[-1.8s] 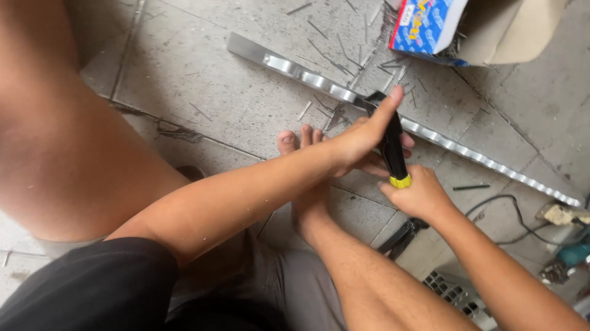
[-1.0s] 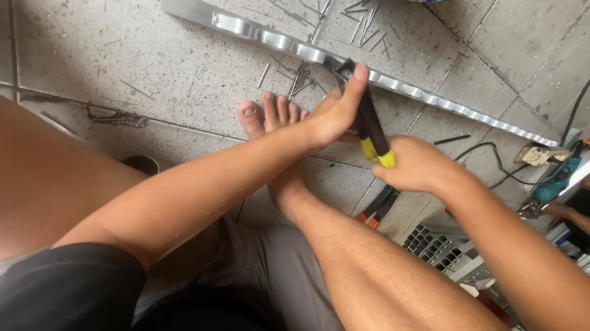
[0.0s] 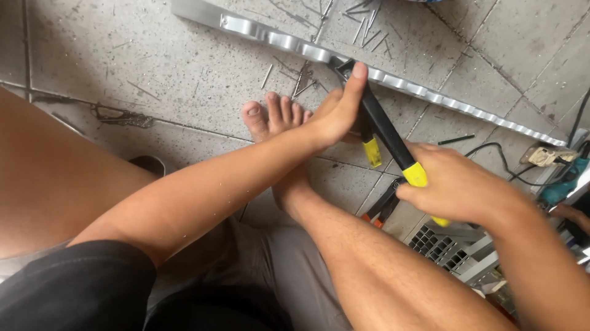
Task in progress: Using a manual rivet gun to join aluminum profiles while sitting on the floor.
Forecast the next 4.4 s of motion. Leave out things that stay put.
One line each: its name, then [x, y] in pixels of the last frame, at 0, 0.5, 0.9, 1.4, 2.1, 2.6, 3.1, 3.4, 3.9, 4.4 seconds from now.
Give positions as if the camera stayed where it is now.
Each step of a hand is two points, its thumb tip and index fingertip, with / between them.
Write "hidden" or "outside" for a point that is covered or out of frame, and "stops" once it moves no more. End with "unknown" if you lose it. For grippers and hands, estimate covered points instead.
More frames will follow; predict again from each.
black rivet gun with yellow grips: [376, 124] [364, 108] [378, 119] [375, 107] [373, 122] [381, 125] [360, 126] [364, 129] [375, 127] [364, 106]
left hand: [354, 66]/[371, 115] [354, 47]/[381, 104] [359, 64]/[371, 113] [359, 46]/[388, 102] [362, 59]/[379, 112] [383, 80]/[369, 114] [380, 76]/[377, 99] [385, 72]/[381, 103] [412, 107]/[396, 113] [356, 103]/[361, 79]
right hand: [407, 192]/[403, 174] [368, 150]/[379, 152] [401, 178]/[397, 162] [377, 148]/[391, 158] [367, 162]/[381, 160] [400, 188]/[404, 177] [355, 185]/[350, 162] [343, 171]/[354, 167] [356, 168]/[358, 170] [455, 25]/[441, 16]

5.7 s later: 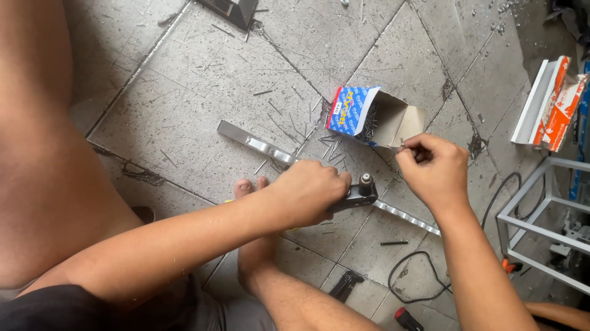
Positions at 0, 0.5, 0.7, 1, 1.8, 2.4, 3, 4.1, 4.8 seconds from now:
black rivet gun with yellow grips: [348, 197] [350, 209] [348, 212] [350, 208] [323, 214] [331, 213] [331, 210] [317, 218] [316, 214]
small silver rivet: [400, 148] [382, 175] [377, 180] [376, 185] hidden hidden hidden hidden hidden
left hand: [322, 214]/[330, 185] [324, 222]/[333, 193] [323, 223]/[333, 196] [323, 218]/[333, 196] [336, 193]/[329, 199] [336, 187]/[329, 197] [341, 181]/[320, 207] [331, 167]/[330, 195] [329, 173]/[327, 198]
right hand: [409, 153]/[403, 149] [379, 181]/[381, 156] [375, 180]/[371, 167] [379, 185]/[373, 174] [314, 264]/[311, 253] [330, 262]/[328, 257] [321, 254]/[316, 252] [303, 260]/[309, 267] [299, 259]/[310, 255]

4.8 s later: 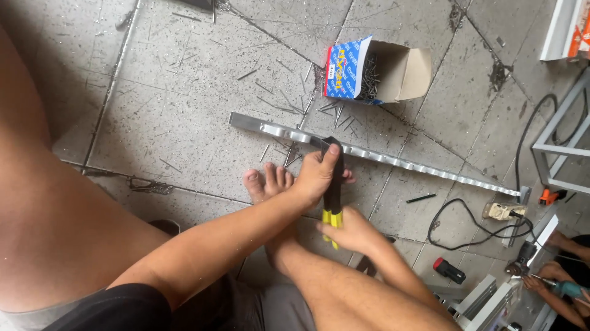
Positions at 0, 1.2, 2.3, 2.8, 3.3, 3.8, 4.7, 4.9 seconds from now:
black rivet gun with yellow grips: [333, 188] [335, 198] [336, 195] [334, 187] [372, 180] [326, 161] [341, 188] [343, 187]
left hand: [338, 144]/[341, 170] [342, 152]/[345, 174] [338, 148]/[344, 171] [334, 141]/[345, 168] [381, 201]/[378, 156] [324, 189]/[309, 162] [323, 200]/[326, 175] [327, 196]/[325, 176]
right hand: [323, 235]/[335, 229] [327, 237]/[331, 241] [321, 230]/[323, 221] [316, 218]/[330, 216] [403, 250]/[392, 229] [361, 79]/[361, 70] [368, 112]/[371, 103] [353, 122]/[353, 112]

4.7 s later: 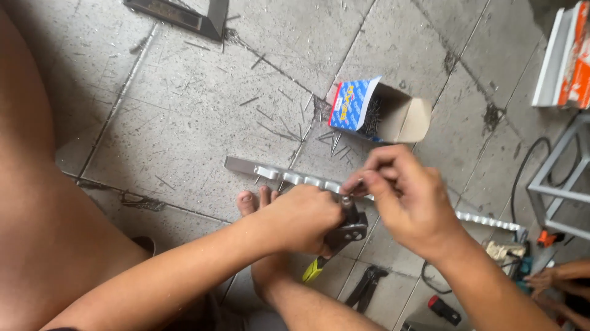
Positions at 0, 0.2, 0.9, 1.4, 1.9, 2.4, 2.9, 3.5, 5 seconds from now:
black rivet gun with yellow grips: [339, 237] [341, 236] [339, 229] [330, 223] [333, 208] [326, 226] [317, 233] [329, 227] [324, 235]
aluminum profile with wavy strip: [367, 194] [367, 194] [367, 194] [367, 194] [367, 194] [381, 198] [381, 199] [391, 206] [393, 202]
small silver rivet: [348, 195] [347, 191] [342, 167] [337, 176] [276, 137] hidden hidden hidden hidden
left hand: [321, 249]/[325, 223] [325, 245]/[323, 224] [324, 237]/[324, 212] [317, 229]/[319, 205] [349, 187]/[333, 186] [275, 186]/[272, 171] [275, 187]/[274, 174] [277, 193]/[274, 175] [302, 203]/[289, 194]
right hand: [368, 174]/[370, 166] [353, 182]/[352, 173] [342, 185]/[345, 155] [348, 185]/[342, 168] [329, 287]/[299, 242] [318, 266]/[319, 269] [312, 274]/[314, 276] [334, 261]/[337, 267] [342, 284]/[359, 278]

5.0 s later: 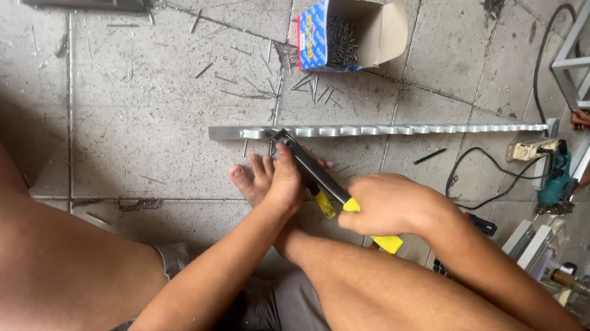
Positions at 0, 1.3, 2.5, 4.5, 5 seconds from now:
black rivet gun with yellow grips: [321, 182] [327, 178] [322, 167] hidden hidden
aluminum profile with wavy strip: [387, 130] [387, 130] [387, 130] [98, 197] hidden
left hand: [293, 153]/[284, 149] [298, 141]/[319, 159] [298, 129]/[325, 155] [43, 280]/[25, 276] unknown
right hand: [342, 225]/[362, 218] [350, 224]/[356, 229] [315, 211]/[334, 204] unknown

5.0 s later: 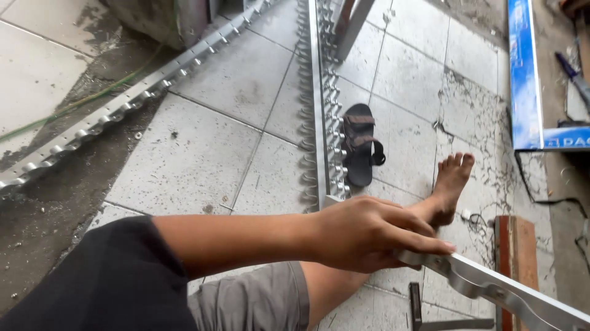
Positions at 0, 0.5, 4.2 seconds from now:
aluminum profile with wavy strip: [516, 296] [493, 133] hidden
left hand: [412, 265]/[451, 254] [422, 171]/[455, 81] [222, 211]/[248, 187]

